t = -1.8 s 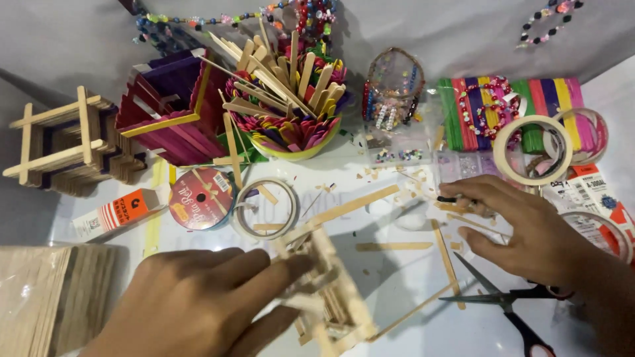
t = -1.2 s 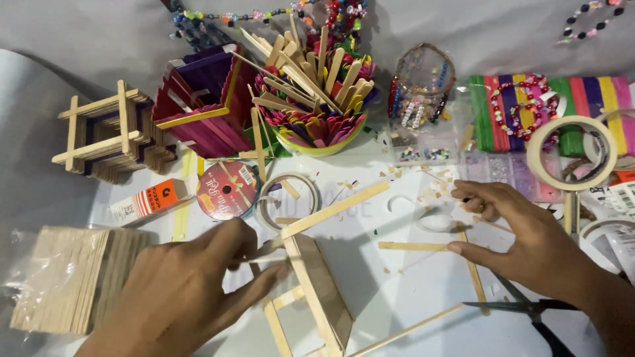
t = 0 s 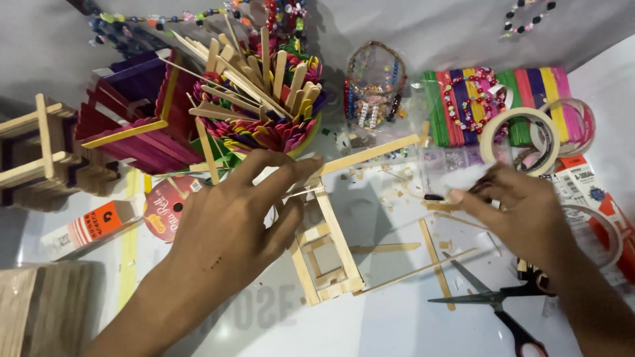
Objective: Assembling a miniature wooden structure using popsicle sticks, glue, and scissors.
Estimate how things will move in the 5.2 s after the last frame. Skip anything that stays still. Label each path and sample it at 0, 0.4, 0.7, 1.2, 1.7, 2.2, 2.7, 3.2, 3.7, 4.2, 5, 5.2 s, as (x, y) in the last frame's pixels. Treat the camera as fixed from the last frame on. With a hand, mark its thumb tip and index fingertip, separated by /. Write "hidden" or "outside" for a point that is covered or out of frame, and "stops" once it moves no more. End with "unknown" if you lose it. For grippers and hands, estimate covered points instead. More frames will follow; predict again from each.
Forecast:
popsicle-stick structure with slatted panel: (325, 243) (333, 240) (337, 237) (327, 232) (319, 230) (319, 230) (321, 230) (323, 230) (326, 230) (329, 231) stops
small white glue bottle: (466, 180) (524, 156) (533, 160) (570, 235) (412, 295) (409, 293) (405, 292) (397, 286) (405, 290) (403, 284) (415, 286) (455, 300)
plain wooden popsicle stick: (303, 190) (304, 192) (302, 191) (332, 282) (326, 317) (317, 314) (311, 318) stops
left hand: (296, 198)/(314, 165) (297, 199)/(312, 162) (301, 196)/(311, 162) (315, 236)/(343, 236) (348, 290)/(321, 276) (340, 284)/(329, 266) (339, 284)/(324, 279) (338, 283)/(323, 280) (341, 281)/(326, 277) (344, 281)/(328, 277) stops
right hand: (456, 207)/(464, 196) (503, 178)/(513, 160) (519, 180)/(526, 153) (532, 240)/(533, 228) (437, 321)/(429, 298) (445, 325)/(433, 289) (447, 325)/(428, 283) (453, 317)/(425, 280) (460, 330)/(428, 277) (454, 310)/(422, 274) (459, 312)/(428, 273) (482, 330)/(458, 283)

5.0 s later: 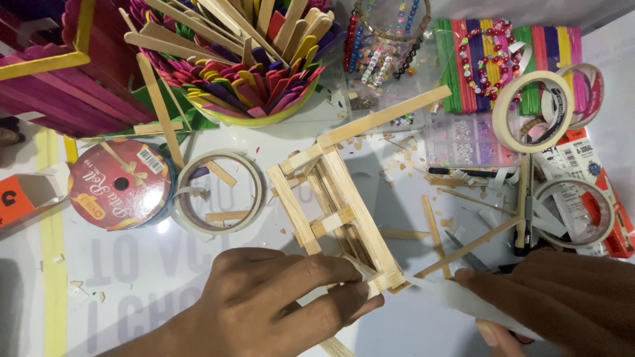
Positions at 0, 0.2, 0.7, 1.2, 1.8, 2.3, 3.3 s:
small white glue bottle: (474, 303) (498, 306) (468, 300) (463, 302) (462, 299) (588, 280) (513, 214)
right hand: (493, 313)/(459, 270) (502, 323)/(482, 275) (483, 315)/(459, 270) (480, 322)/(456, 276) (480, 318)/(457, 273) (571, 285)/(535, 276) (510, 235)/(517, 193)

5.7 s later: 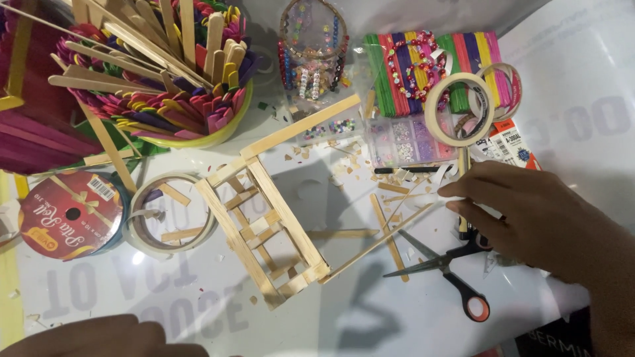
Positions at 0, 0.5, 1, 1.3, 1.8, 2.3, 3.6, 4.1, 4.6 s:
popsicle-stick structure with slatted panel: (264, 226) (264, 226) (264, 226) (264, 226) (274, 217) (276, 218) stops
plain wooden popsicle stick: hidden hidden outside (335, 356) (389, 252) (406, 255) (389, 253) stops
left hand: outside outside outside/(413, 325) outside/(402, 314) (327, 312)/(304, 273) (300, 253)/(295, 269) (301, 272)/(302, 282) (300, 274)/(305, 282) (310, 266)/(310, 281)
right hand: (460, 205)/(446, 195) (458, 208)/(447, 167) (432, 326)/(468, 293) (448, 339)/(401, 301) (434, 246)/(408, 231) (453, 265)/(436, 234) (432, 254)/(418, 242) (420, 249)/(414, 243) (425, 259)/(409, 242)

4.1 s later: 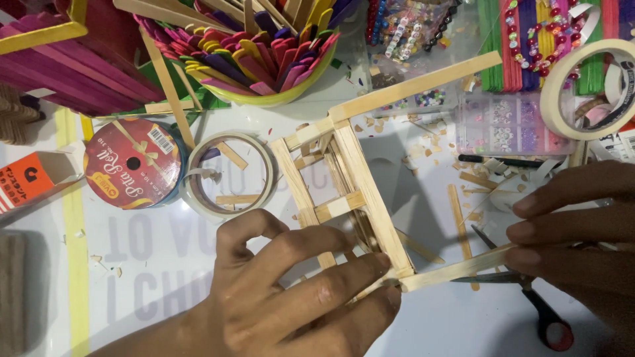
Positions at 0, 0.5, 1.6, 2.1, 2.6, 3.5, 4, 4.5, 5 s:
plain wooden popsicle stick: (474, 264) (474, 263) (482, 260) (487, 252) (486, 248) (480, 247) (483, 246) (493, 242) (436, 267)
left hand: (386, 287)/(393, 299) (396, 277)/(398, 299) (390, 284)/(415, 292) (398, 280)/(409, 292) (399, 277)/(405, 291) (406, 270)/(378, 271) (408, 268)/(383, 280) (409, 264)/(388, 296) (413, 265)/(380, 311)
right hand: (522, 267)/(517, 258) (530, 281)/(510, 257) (524, 275)/(505, 250) (541, 255)/(520, 241) (545, 241)/(515, 224) (560, 229)/(544, 220) (544, 231)/(547, 213) (538, 239)/(554, 230) (425, 295)/(420, 285)

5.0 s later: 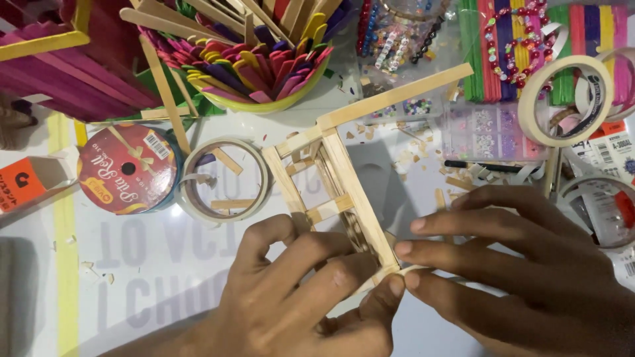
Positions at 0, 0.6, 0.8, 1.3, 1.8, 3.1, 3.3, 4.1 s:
popsicle-stick structure with slatted panel: (333, 206) (336, 206) (336, 205) (326, 208) (344, 278) (280, 283) (276, 284) (371, 253)
plain wooden popsicle stick: (422, 267) (418, 270) (417, 268) (454, 258) (447, 245) hidden hidden hidden
left hand: (400, 266)/(370, 310) (391, 266)/(381, 279) (398, 262)/(375, 275) (387, 278)/(369, 283) (315, 317)/(307, 283) (197, 246)/(216, 229) (216, 272)/(210, 224) (319, 250)/(301, 181)
right hand: (412, 294)/(407, 284) (404, 275)/(412, 287) (417, 299)/(404, 284) (500, 322)/(491, 268) (591, 277)/(611, 201) (523, 306)/(511, 271) (529, 303)/(517, 265) (526, 307)/(516, 259)

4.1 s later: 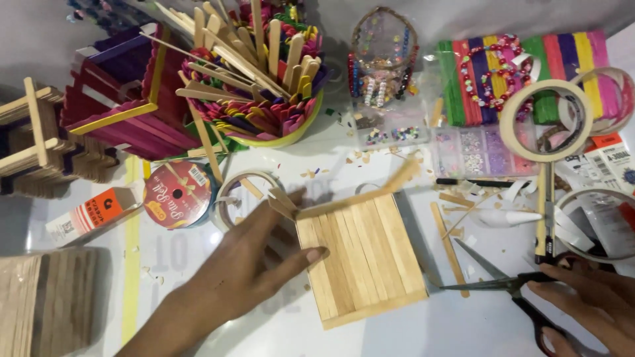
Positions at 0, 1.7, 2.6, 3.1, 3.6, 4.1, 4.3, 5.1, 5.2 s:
popsicle-stick structure with slatted panel: (361, 258) (293, 250) (273, 290) (282, 288) (307, 286) (316, 281) (341, 282) (346, 265) (355, 264)
scissors with black and red handles: (514, 284) hidden (452, 181) (502, 180) (546, 180) (494, 269) (459, 255) (486, 183) (493, 185)
left hand: (316, 254)/(304, 200) (253, 200)/(264, 170) (269, 209)/(284, 184) (285, 205)/(303, 187) (308, 222)/(318, 205) (285, 242)/(292, 199) (288, 261)/(298, 205) (280, 291)/(300, 262) (290, 296)/(301, 273)

